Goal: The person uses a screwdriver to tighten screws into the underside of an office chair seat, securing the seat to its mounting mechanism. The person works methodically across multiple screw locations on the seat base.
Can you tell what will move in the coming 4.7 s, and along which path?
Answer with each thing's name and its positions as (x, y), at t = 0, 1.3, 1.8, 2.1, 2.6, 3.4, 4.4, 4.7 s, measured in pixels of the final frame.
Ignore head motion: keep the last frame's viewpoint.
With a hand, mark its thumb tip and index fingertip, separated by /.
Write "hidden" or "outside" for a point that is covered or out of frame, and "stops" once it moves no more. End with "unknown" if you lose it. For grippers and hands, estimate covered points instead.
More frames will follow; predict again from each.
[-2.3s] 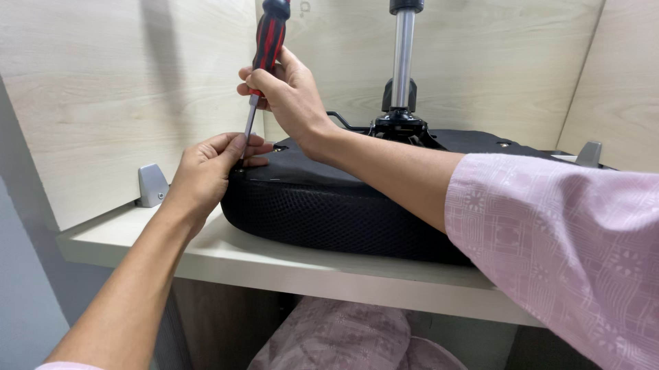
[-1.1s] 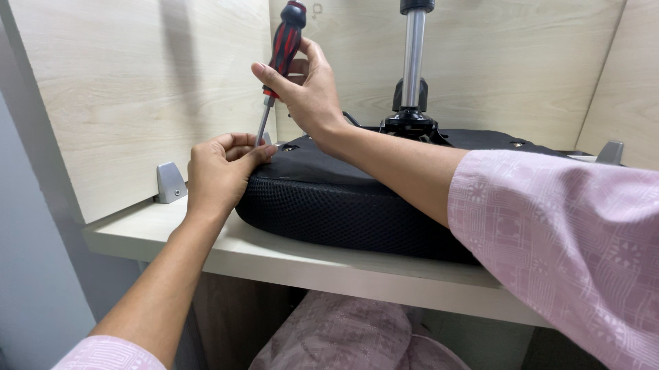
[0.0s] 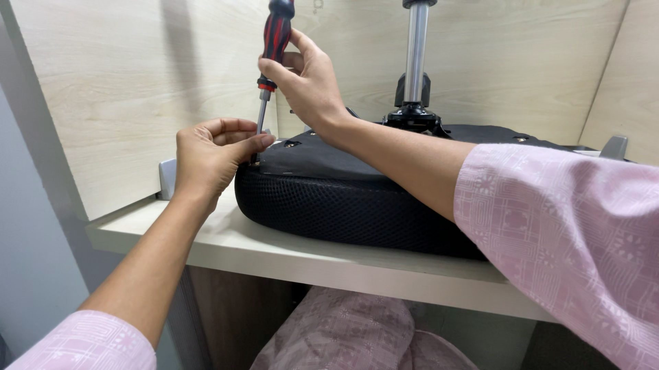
red and black screwdriver: (268, 82) (269, 78) (284, 79) (281, 81) (269, 82) (273, 81) stops
metal screw: (254, 163) (261, 167) (267, 167) (264, 165) stops
left hand: (269, 138)/(256, 127) (273, 121)/(280, 112) (277, 124)/(279, 105) (276, 122)/(275, 104) (264, 100)/(288, 102) (276, 115)/(284, 119) (275, 126)/(274, 119) (272, 95)/(286, 101)
right hand: (262, 63)/(279, 26) (262, 63)/(281, 23) (262, 71)/(279, 58) (273, 63)/(299, 17) (258, 75)/(289, 12) (269, 57)/outside (275, 57)/(305, 5) (270, 60)/(302, 6)

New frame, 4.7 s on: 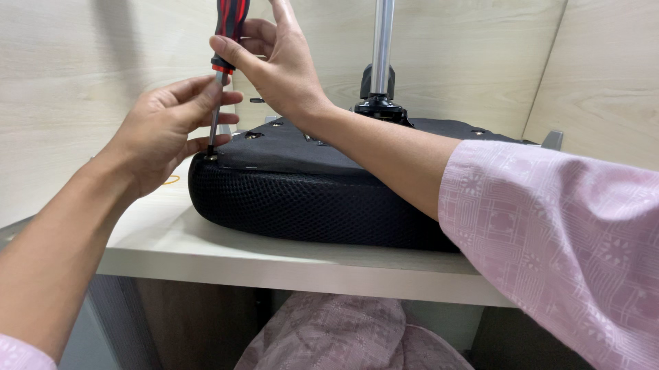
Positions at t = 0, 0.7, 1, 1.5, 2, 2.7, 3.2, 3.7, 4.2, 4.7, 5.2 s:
left hand: (219, 82)/(236, 90) (211, 50)/(239, 65) (214, 46)/(249, 77) (196, 49)/(251, 74) (200, 51)/(249, 76) (218, 54)/(236, 73) (195, 46)/(236, 76) (198, 51)/(246, 85) (219, 54)/(244, 80) (218, 59)/(246, 82) (232, 66)/(234, 72)
right hand: (216, 42)/outside (225, 37)/(234, 10) (221, 36)/(216, 35) (228, 39)/(216, 29) (231, 38)/(224, 43) (218, 50)/(216, 34) (217, 42)/(206, 48) (235, 19)/(205, 34) (224, 33)/(222, 55) (233, 25)/(232, 29) (224, 39)/(243, 22)

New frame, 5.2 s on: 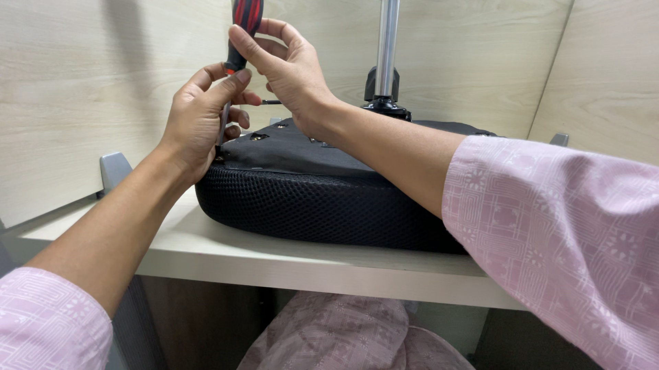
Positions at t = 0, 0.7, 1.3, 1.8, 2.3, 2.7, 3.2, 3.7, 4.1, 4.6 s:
red and black screwdriver: (235, 65) (229, 65) (236, 67) (232, 64) (230, 68) (217, 55) (229, 52) (228, 55) (226, 52) (235, 72)
left hand: (245, 69)/(246, 75) (235, 65)/(260, 83) (232, 60)/(253, 83) (235, 62)/(252, 83) (206, 53)/(239, 89) (197, 41)/(231, 52) (210, 37)/(246, 51) (213, 37)/(247, 56) (212, 38)/(243, 56) (221, 57)/(253, 77)
right hand: (238, 43)/(256, 27) (236, 51)/(242, 24) (233, 42)/(231, 37) (229, 48)/(236, 39) (239, 53)/(240, 42) (238, 113)/(239, 122) (223, 162)/(230, 158) (217, 161)/(247, 165) (223, 134)/(241, 142) (253, 103)/(254, 121)

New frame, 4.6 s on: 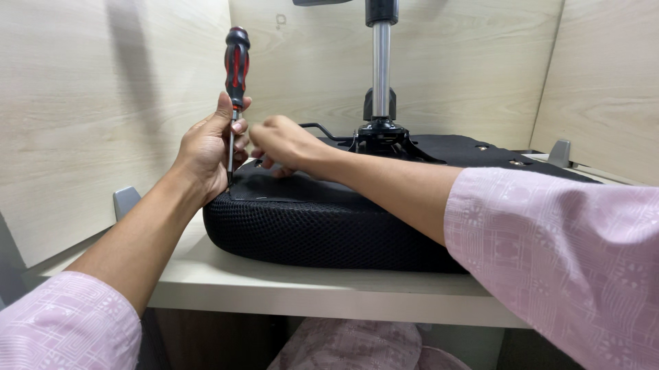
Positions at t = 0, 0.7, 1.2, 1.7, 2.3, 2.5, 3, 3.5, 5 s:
red and black screwdriver: (235, 105) (280, 106) (291, 97) (311, 71) (362, 50) (400, 70) (397, 53) (335, 70) (261, 98)
metal screw: (263, 166) (263, 166) (263, 166) (263, 166) (263, 166) (263, 166) (263, 166) (263, 166) (249, 165)
left hand: (222, 92)/(252, 108) (179, 230)/(189, 215) (176, 226)/(192, 223) (285, 164)/(311, 161) (304, 136)/(310, 131) (362, 126)/(351, 113) (378, 132)/(379, 114) (271, 129)/(285, 119) (263, 131)/(268, 127)
right hand: (253, 132)/(254, 148) (272, 80)/(280, 92) (286, 70)/(292, 82) (304, 43)/(315, 44) (358, 25)/(365, 27) (406, 37)/(399, 46) (415, 14)/(405, 20) (337, 36)/(338, 60) (248, 95)/(273, 59)

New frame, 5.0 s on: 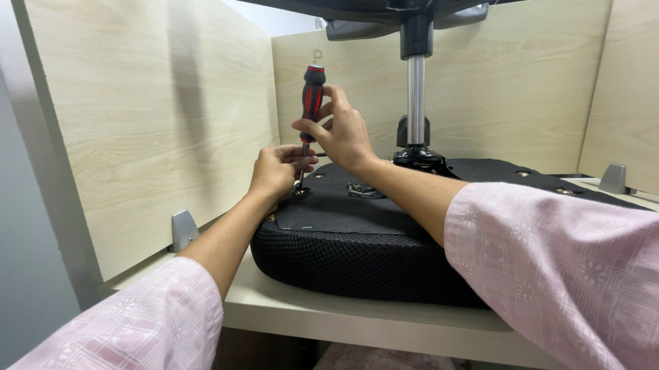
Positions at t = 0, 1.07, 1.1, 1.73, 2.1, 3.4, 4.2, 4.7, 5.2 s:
right hand: (298, 127)/(320, 94) (301, 143)/(291, 125) (300, 143)/(292, 126) (302, 132)/(317, 115) (293, 123)/(306, 131) (308, 126)/(303, 117) (308, 129)/(318, 113) (299, 119)/(313, 115) (306, 118)/(318, 109)

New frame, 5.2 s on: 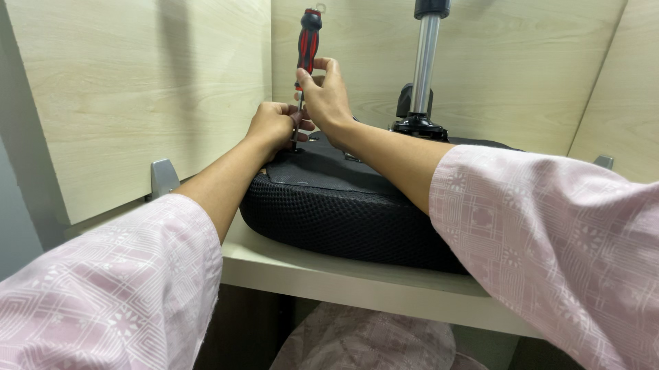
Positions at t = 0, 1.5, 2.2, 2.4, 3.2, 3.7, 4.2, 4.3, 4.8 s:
left hand: (302, 112)/(309, 118) (304, 113)/(304, 111) (301, 114)/(305, 108) (296, 117)/(307, 113) (305, 120)/(302, 115) (306, 120)/(296, 117) (306, 120)/(295, 119) (309, 121)/(297, 120) (299, 110)/(303, 113)
right hand: (301, 74)/(314, 66) (305, 64)/(324, 55) (314, 68)/(320, 62) (309, 67)/(324, 65) (293, 64)/(311, 51) (289, 69)/(305, 56) (295, 81)/(311, 56) stops

